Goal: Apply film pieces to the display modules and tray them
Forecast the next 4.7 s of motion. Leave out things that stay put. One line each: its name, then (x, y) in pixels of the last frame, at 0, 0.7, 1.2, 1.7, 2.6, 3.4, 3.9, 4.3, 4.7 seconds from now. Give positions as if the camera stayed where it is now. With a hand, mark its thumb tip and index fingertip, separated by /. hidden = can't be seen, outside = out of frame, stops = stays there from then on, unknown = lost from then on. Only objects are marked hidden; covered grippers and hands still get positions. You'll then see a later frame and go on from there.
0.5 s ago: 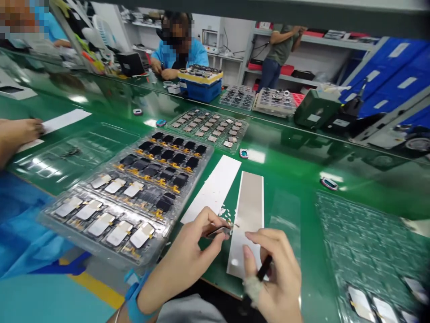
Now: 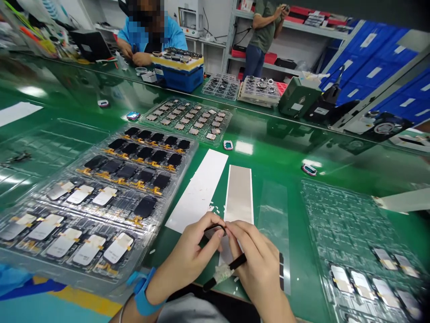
black tweezers with taped grip: (232, 266) (237, 214) (251, 220) (250, 226) (298, 270) (317, 289) (297, 270) (295, 268) (294, 266)
display module with orange flex cable: (214, 230) (217, 248) (210, 227) (211, 226) (234, 268) (239, 255) (242, 243) stops
small beige film piece: hidden hidden hidden hidden (250, 272) (266, 264) (247, 246) stops
left hand: (223, 230)/(226, 231) (227, 249)/(227, 252) (218, 225)/(216, 226) (217, 225)/(217, 227) (235, 269)/(240, 272) (245, 255)/(245, 257) (239, 236)/(243, 238) (240, 235)/(243, 238) (239, 235)/(239, 239)
right hand: (233, 235)/(224, 226) (230, 215)/(220, 207) (218, 224)/(223, 230) (220, 224)/(224, 231) (290, 261)/(278, 271) (302, 276)/(305, 280) (280, 255)/(283, 261) (279, 252)/(281, 259) (277, 252)/(281, 258)

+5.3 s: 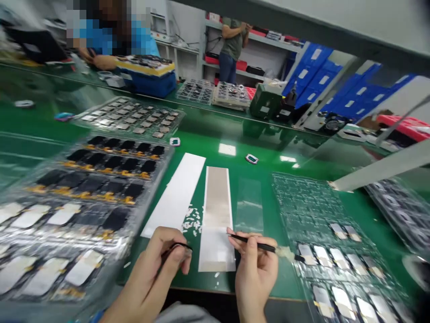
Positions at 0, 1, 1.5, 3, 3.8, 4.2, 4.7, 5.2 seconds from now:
black tweezers with taped grip: (265, 247) (261, 247) (263, 243) (211, 217) (223, 216) (224, 226) (222, 215) (264, 260)
display module with orange flex cable: (179, 249) (114, 227) (87, 218) stops
display module with orange flex cable: (116, 220) (113, 218) (112, 240) (175, 221) (184, 230) (185, 231) (187, 231) (207, 273)
left hand: (179, 245)/(183, 250) (119, 224)/(115, 220) (130, 230)/(146, 225) (178, 216)/(180, 220) (191, 230)/(189, 232) (190, 227)/(190, 231) (191, 225)/(190, 229) (207, 275)/(214, 276)
right hand: (252, 237)/(251, 241) (247, 237)/(251, 242) (249, 235)/(242, 234) (201, 216)/(196, 218) (192, 223)/(198, 235) (194, 224)/(198, 233) (205, 217)/(203, 228) (244, 262)/(244, 261)

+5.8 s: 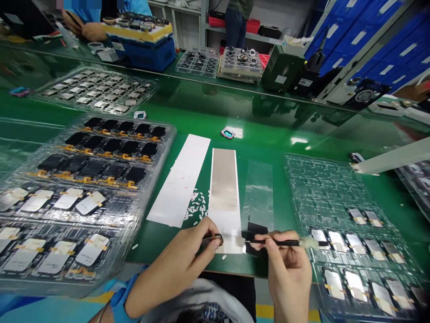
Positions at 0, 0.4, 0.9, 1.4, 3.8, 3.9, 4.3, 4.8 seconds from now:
black tweezers with taped grip: (286, 243) (276, 236) (272, 232) (271, 231) hidden (256, 230) (246, 237) (239, 249)
display module with orange flex cable: (212, 239) (217, 222) (218, 220) (218, 220) (113, 211) stops
display module with orange flex cable: (51, 162) (51, 162) (51, 162) (51, 162) (40, 157) (25, 147) (162, 222) (205, 220)
small beige film piece: (240, 241) (221, 221) (221, 219) (221, 221) hidden hidden hidden hidden
left hand: (219, 239)/(218, 244) (214, 211)/(219, 217) (215, 213)/(221, 216) (215, 211)/(220, 215) (45, 149)/(46, 139) (34, 149)/(44, 132) (163, 227)/(172, 220) (212, 217)/(214, 218)
right hand: (266, 240)/(270, 241) (253, 225)/(259, 230) (250, 220)/(257, 227) (250, 221)/(257, 227) unknown

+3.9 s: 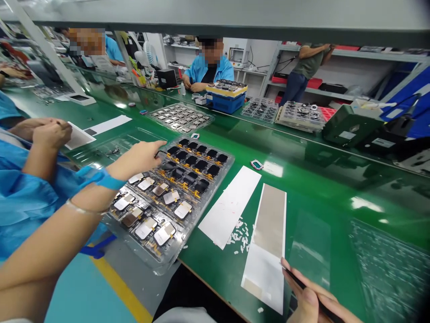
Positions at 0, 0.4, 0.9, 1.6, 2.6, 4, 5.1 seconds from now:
black tweezers with taped grip: (312, 297) (304, 297) (291, 308) (264, 298) (278, 238) (290, 262) outside
display module with orange flex cable: (161, 153) (233, 238) (258, 253) (253, 251) (256, 276) (250, 244) (254, 280)
left hand: (163, 154)/(168, 145) (226, 242)/(233, 239) (261, 255)/(261, 257) (257, 254)/(262, 259) (261, 286)/(264, 289) (251, 246)/(249, 247) (249, 284)/(250, 289)
right hand: (300, 289)/(310, 282) (285, 276)/(275, 263) (271, 263)/(272, 258) (270, 262)/(262, 251) (261, 236)/(256, 227) (256, 246)/(255, 252) (289, 305)/(285, 306)

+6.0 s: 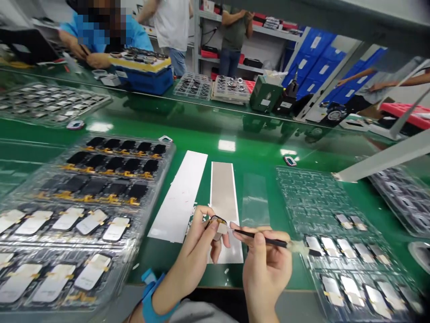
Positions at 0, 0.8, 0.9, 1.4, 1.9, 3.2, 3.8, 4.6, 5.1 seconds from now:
black tweezers with taped grip: (274, 241) (266, 234) (266, 234) (266, 234) (265, 234) (253, 232) (229, 262) (221, 215) (224, 207)
display module with orange flex cable: (218, 225) (217, 228) (217, 228) (218, 228) (215, 228) hidden (43, 187) stops
display module with orange flex cable: (73, 185) (73, 185) (73, 185) (73, 185) (73, 185) (65, 174) (199, 236) (182, 224) (189, 227)
left hand: (217, 217)/(217, 223) (215, 220)/(220, 221) (215, 219)/(220, 221) (216, 220)/(221, 222) (218, 221)/(216, 224) (71, 180)/(78, 160) (208, 233)/(211, 232) (189, 219)/(190, 223) (197, 224)/(196, 227)
right hand: (260, 233)/(262, 237) (253, 227)/(255, 231) (253, 227)/(255, 230) (253, 227)/(255, 229) (254, 228)/(257, 230) (251, 229)/(255, 225) (219, 235)/(212, 232) (214, 213)/(210, 217) (199, 216)/(202, 226)

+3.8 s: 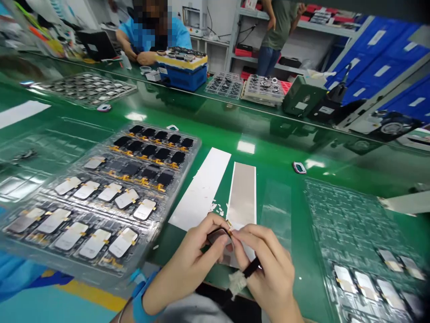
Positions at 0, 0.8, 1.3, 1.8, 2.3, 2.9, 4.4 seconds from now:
black tweezers with taped grip: (247, 271) (241, 218) (246, 212) (249, 217) (248, 219) (248, 221) (272, 270)
display module with orange flex cable: (218, 235) (202, 220) (209, 225) (211, 227) (211, 229) (213, 227) (226, 242)
left hand: (227, 234)/(229, 234) (209, 215)/(209, 220) (216, 223)/(214, 225) (217, 225)/(213, 229) (216, 226)/(215, 229) (217, 222)/(216, 227) (233, 241)/(236, 246)
right hand: (238, 239)/(232, 235) (233, 215)/(228, 218) (219, 215)/(221, 226) (219, 224)/(221, 233) (219, 224)/(220, 232) (220, 220)/(223, 230) (252, 264)/(254, 260)

